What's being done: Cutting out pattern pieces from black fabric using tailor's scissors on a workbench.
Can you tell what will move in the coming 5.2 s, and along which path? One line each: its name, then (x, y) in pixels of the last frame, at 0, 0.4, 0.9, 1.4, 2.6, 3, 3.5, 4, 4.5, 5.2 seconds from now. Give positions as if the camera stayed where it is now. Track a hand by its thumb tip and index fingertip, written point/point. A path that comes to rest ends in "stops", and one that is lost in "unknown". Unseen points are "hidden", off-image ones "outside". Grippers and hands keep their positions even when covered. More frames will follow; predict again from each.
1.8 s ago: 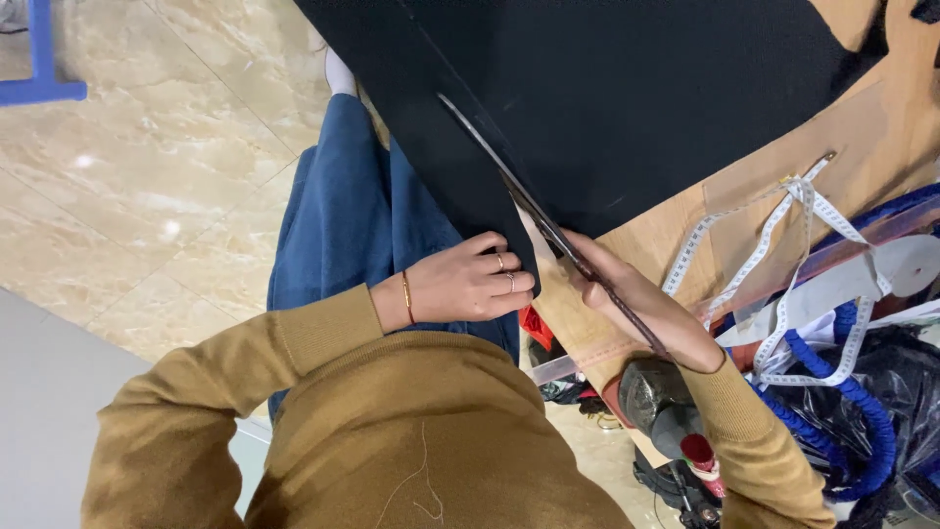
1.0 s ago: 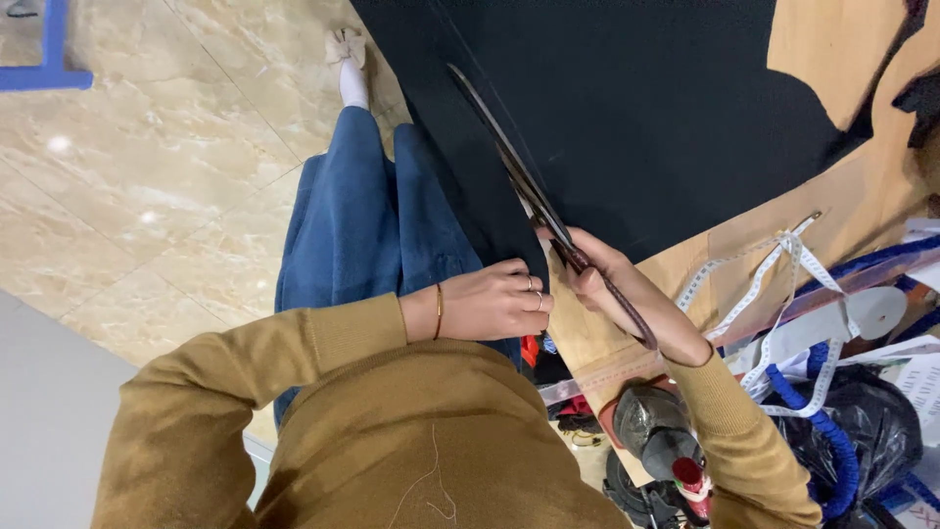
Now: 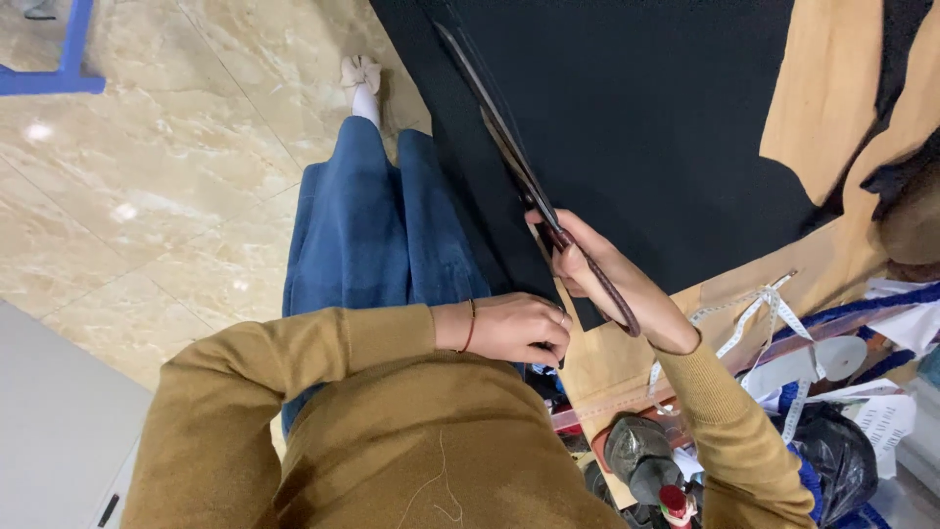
large tailor's scissors: (535, 191) (520, 166) (498, 124) (487, 100) (366, 66) (291, 100) (291, 84) outside (276, 24) outside
large black fabric sheet: (609, 132) (601, 116) (606, 92) (608, 85) outside outside outside outside outside outside
left hand: (560, 370)/(548, 359) (559, 366)/(548, 355) (557, 366)/(550, 356) (557, 365)/(552, 357) outside (340, 11)/outside outside outside outside outside
right hand: (567, 243)/(523, 219) (555, 226)/(517, 211) (528, 183)/(493, 175) (508, 147)/(476, 143) (366, 131)/(342, 125) (269, 122)/(273, 117) (269, 125)/(277, 100) outside (223, 44)/(233, 43) outside/(292, 9)

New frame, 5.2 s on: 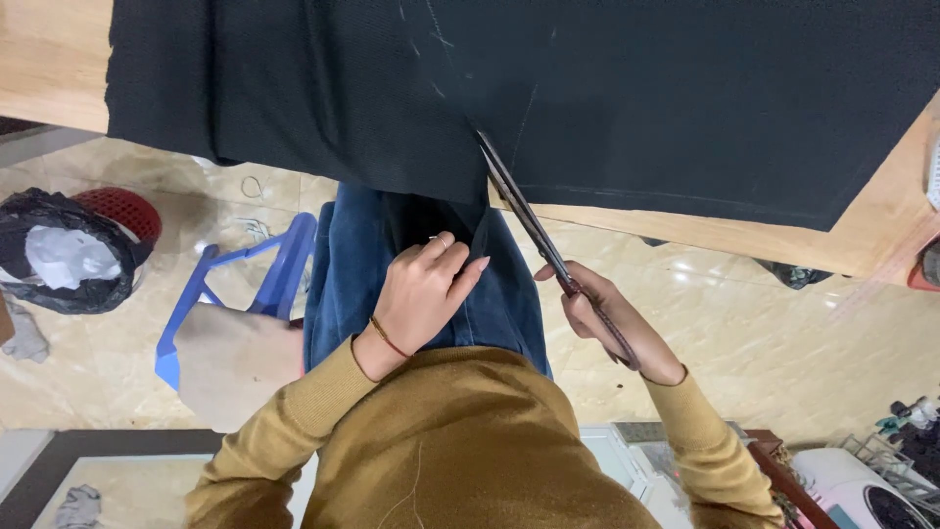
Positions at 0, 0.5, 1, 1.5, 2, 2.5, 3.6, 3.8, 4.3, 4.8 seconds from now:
large tailor's scissors: (546, 247) (546, 224) (532, 201) (519, 193) (505, 181) (464, 172) (392, 127) (377, 119) (363, 116) (351, 126)
large black fabric sheet: (514, 96) (510, 89) (515, 80) (520, 80) (525, 81) (536, 84) (480, 58) (493, 63) (492, 65) (483, 63)
left hand: (486, 259)/(463, 265) (478, 263)/(457, 266) (453, 266)/(432, 270) (412, 280)/(391, 298) (325, 271)/(288, 301) (201, 222)/(154, 239) outside outside outside outside
right hand: (574, 292)/(535, 277) (579, 260)/(538, 261) (563, 234)/(525, 238) (542, 225)/(506, 232) (524, 222)/(494, 239) (474, 207)/(437, 217) (389, 166)/(352, 160) (374, 162)/(347, 137) (387, 150)/(324, 151) (349, 145)/(304, 166)

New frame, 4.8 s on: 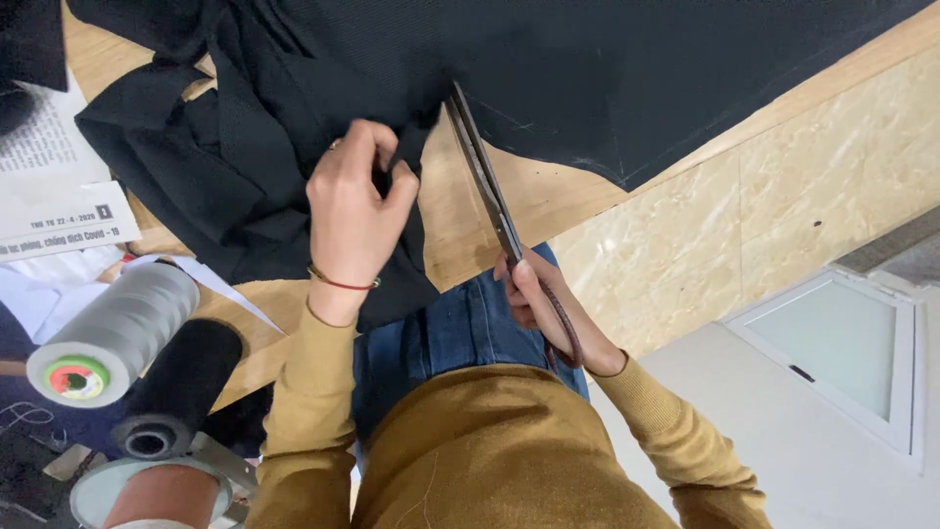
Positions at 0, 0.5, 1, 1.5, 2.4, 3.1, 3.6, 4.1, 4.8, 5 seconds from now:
large tailor's scissors: (508, 238) (491, 226) (493, 224) (736, 265) outside outside outside outside outside outside
large black fabric sheet: (514, 66) (519, 44) (517, 42) (484, 26) (484, 26) (484, 26) (487, 47) (485, 55) (505, 70) (510, 73)
left hand: (395, 161)/(389, 153) (376, 156)/(375, 107) (378, 155)/(376, 110) (444, 155)/(422, 89) outside outside outside outside outside outside
right hand: (521, 256)/(494, 281) (508, 237)/(478, 275) (511, 233)/(495, 277) (803, 297)/(687, 275) outside outside outside outside outside outside

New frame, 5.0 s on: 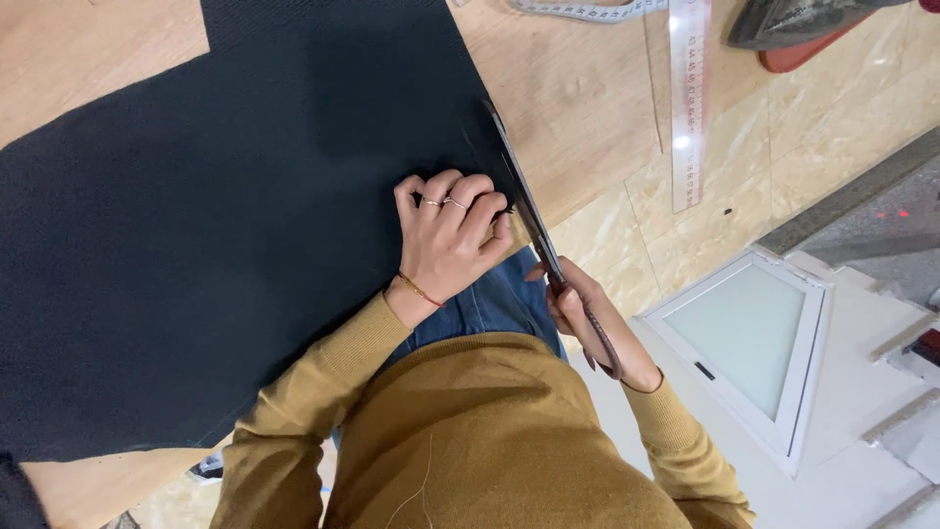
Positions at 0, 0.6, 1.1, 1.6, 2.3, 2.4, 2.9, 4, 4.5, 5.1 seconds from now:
large tailor's scissors: (543, 242) (532, 211) (514, 177) (512, 165) (501, 142) (497, 139) (606, 22) outside outside outside
large black fabric sheet: (213, 235) (224, 238) (226, 241) (237, 246) (232, 248) (229, 245) (222, 245) (252, 224) (243, 243) (241, 252)
left hand: (500, 205)/(502, 204) (493, 207)/(504, 204) (489, 215)/(500, 214) (478, 217)/(492, 219) (475, 220)/(490, 222) (481, 220)/(489, 222) (478, 107)/(470, 101) (467, 103)/(434, 96) outside/(404, 21) (383, 0)/(385, 20)
right hand: (569, 290)/(529, 277) (554, 263)/(524, 254) (537, 218)/(505, 223) (534, 211)/(518, 230) (519, 185)/(499, 204) (521, 190)/(496, 206) (671, 54)/(614, 60) outside outside outside

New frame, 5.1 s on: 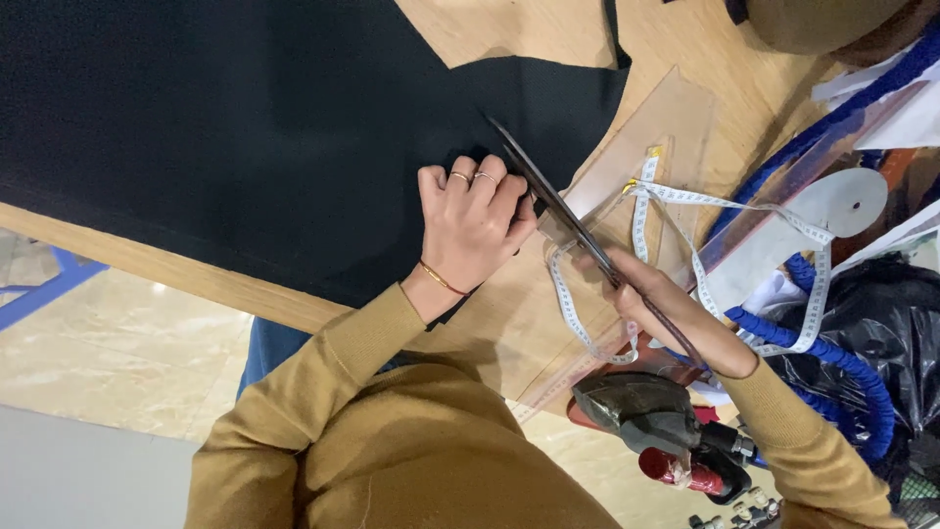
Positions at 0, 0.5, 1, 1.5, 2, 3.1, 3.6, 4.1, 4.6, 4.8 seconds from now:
large tailor's scissors: (585, 240) (564, 226) (537, 205) (529, 199) (532, 198) (491, 137) (483, 127) (479, 114) (409, 65) (392, 54)
large black fabric sheet: (250, 125) (233, 130) (219, 122) (201, 122) (192, 122) (128, 88) (4, 16) outside outside outside
left hand: (527, 194)/(515, 198) (521, 208)/(513, 211) (513, 216)/(508, 219) (505, 214)/(505, 220) (499, 217)/(503, 223) (492, 231)/(492, 242) (476, 241)/(479, 250) (455, 248)/(457, 260) (437, 252)/(430, 267) (432, 247)/(421, 268)
right hand: (619, 288)/(581, 267) (583, 265)/(559, 250) (558, 236)/(534, 244) (542, 238)/(518, 218) (559, 233)/(537, 248) (518, 180)/(500, 186) (508, 174)/(510, 162) (502, 156)/(499, 153) (422, 106)/(432, 143) (399, 101)/(437, 145)

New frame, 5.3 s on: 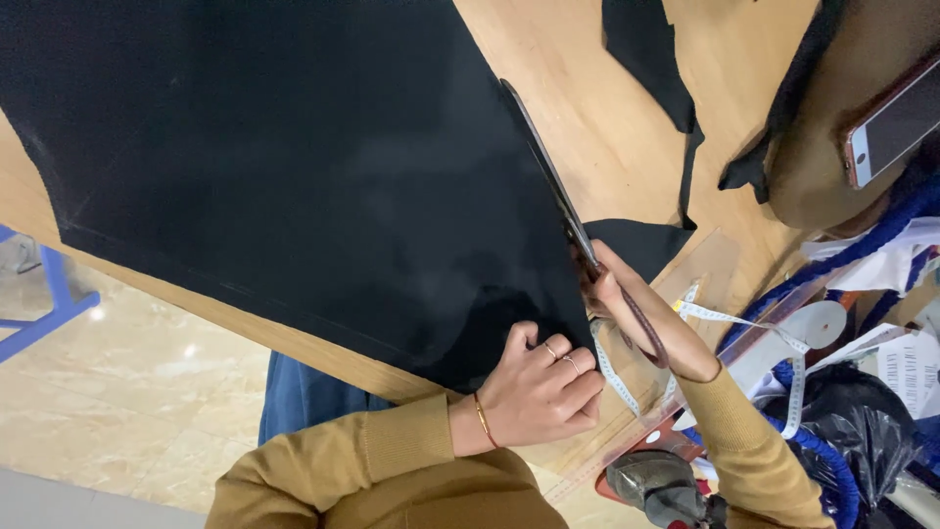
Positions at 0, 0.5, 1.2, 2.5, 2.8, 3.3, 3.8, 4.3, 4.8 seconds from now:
large tailor's scissors: (576, 228) (571, 224) (561, 212) (548, 169) (538, 167) (542, 165) (530, 139) (527, 135) (519, 123)
large black fabric sheet: (301, 162) (296, 159) (291, 155) (258, 110) (252, 111) stops
left hand: (584, 379)/(576, 391) (586, 384)/(575, 393) (579, 386)/(566, 392) (509, 168)/(505, 168) stops
right hand: (600, 269)/(579, 289) (594, 265)/(566, 281) (582, 255)/(566, 273) (579, 221)/(526, 210) (560, 215)/(521, 188) (566, 204)/(529, 209) (554, 169)/(513, 186) (546, 167)/(519, 187) (545, 154)/(513, 190)

